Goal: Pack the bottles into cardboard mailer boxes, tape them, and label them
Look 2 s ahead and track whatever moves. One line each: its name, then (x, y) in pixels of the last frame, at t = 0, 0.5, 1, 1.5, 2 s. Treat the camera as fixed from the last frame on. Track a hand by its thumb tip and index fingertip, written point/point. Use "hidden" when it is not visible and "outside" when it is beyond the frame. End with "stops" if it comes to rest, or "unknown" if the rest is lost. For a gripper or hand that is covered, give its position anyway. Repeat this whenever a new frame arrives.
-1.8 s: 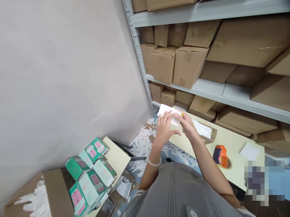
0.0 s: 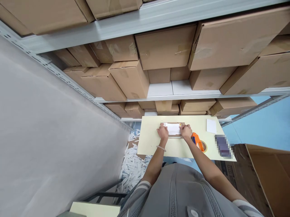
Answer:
left hand: (166, 128)/(164, 125) (166, 128)/(165, 125) (166, 127)/(164, 122) (173, 134)/(172, 126) (171, 132)/(168, 125)
right hand: (181, 127)/(181, 129) (181, 128)/(181, 128) (181, 126)/(185, 123) (174, 134)/(174, 127) (176, 133)/(178, 125)

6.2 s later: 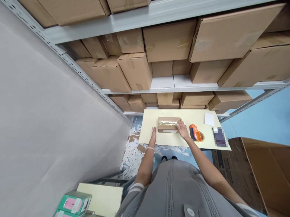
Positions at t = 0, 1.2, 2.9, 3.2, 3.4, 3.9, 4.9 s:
white shipping label: hidden hidden (179, 119) (198, 123) (222, 133) (289, 179) outside
small brown cardboard mailer box: (169, 125) (171, 124) (177, 123) (190, 125) (206, 133) (239, 161) outside
left hand: (153, 126)/(157, 126) (163, 124)/(162, 123) (169, 126)/(168, 123) (184, 131)/(183, 124) (203, 138)/(202, 130) (253, 171)/(253, 162) outside
right hand: (178, 124)/(179, 121) (183, 126)/(178, 125) (188, 129)/(186, 125) (205, 138)/(203, 130) (228, 154)/(229, 144) outside outside

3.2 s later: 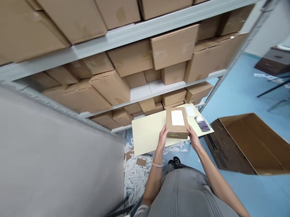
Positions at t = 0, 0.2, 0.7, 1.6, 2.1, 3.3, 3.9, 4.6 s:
white shipping label: (178, 118) (197, 120) (249, 138) outside (285, 124) (266, 137) hidden hidden
small brown cardboard mailer box: (177, 122) (191, 124) (223, 139) (264, 150) (248, 131) (235, 140) (235, 140) hidden
left hand: (169, 129)/(167, 123) (185, 129)/(183, 123) (227, 142)/(225, 135) outside (268, 117)/(261, 113) (207, 138)/(202, 134) (175, 165)/(169, 155) (115, 204)/(117, 192)
right hand: (187, 129)/(184, 122) (207, 135)/(206, 127) (258, 162)/(259, 151) outside unknown

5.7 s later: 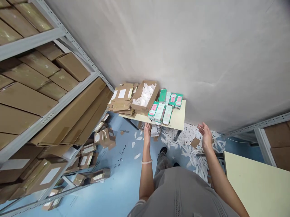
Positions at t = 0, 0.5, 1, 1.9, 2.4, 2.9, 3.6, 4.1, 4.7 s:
green and pink bottle carton: (168, 115) (168, 115) (167, 115) (192, 123) (253, 183) outside outside outside outside
left hand: (145, 126)/(146, 122) (152, 116)/(153, 116) (153, 118)/(155, 122) (186, 121)/(186, 119) (257, 182)/(254, 172) outside outside outside outside
right hand: (205, 126)/(201, 123) (170, 115)/(173, 116) (164, 113)/(166, 115) (187, 124)/(188, 123) (256, 185)/(254, 180) outside outside outside outside

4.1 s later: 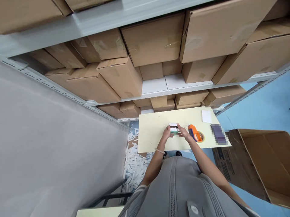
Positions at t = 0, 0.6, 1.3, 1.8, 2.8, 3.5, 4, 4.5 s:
green and pink bottle carton: (174, 129) (173, 128) (173, 129) (173, 131) (174, 129) (169, 129) (152, 126) (154, 128)
white bottle with steel lid: hidden (173, 128) (173, 128) (176, 125) (184, 118) (185, 120) (184, 121) (186, 120)
left hand: (169, 125)/(172, 127) (174, 131)/(170, 124) (175, 134)/(171, 122) (176, 136)/(172, 123) (178, 133)/(168, 122) (167, 134)/(165, 130) (159, 132)/(157, 132) (163, 135)/(159, 132)
right hand: (176, 123)/(175, 128) (176, 121)/(176, 124) (178, 123)/(177, 121) (170, 131)/(170, 124) (191, 116)/(198, 107) (192, 116)/(199, 110) (191, 117)/(198, 112) (191, 116)/(198, 108)

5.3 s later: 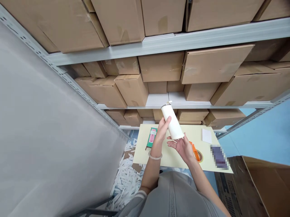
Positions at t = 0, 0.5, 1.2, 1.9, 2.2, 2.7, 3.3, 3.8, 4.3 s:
white bottle with steel lid: (172, 121) (174, 122) (169, 120) (172, 123) (170, 125) (168, 122) (171, 125) (170, 126) (169, 126)
left hand: (171, 117)/(172, 117) (170, 121)/(171, 118) (168, 121)/(164, 115) (164, 122)/(168, 119) (172, 125)/(169, 122) (168, 123)/(169, 121) (164, 123)/(170, 122) (168, 124)/(171, 124) (170, 125)/(168, 123)
right hand: (185, 132)/(173, 132) (176, 136)/(179, 131) (181, 134)/(177, 130) (176, 138)/(178, 131) (170, 140)/(179, 132) (181, 135)/(173, 131) (182, 139)/(179, 130) (182, 136)/(178, 131) (183, 136)/(180, 135)

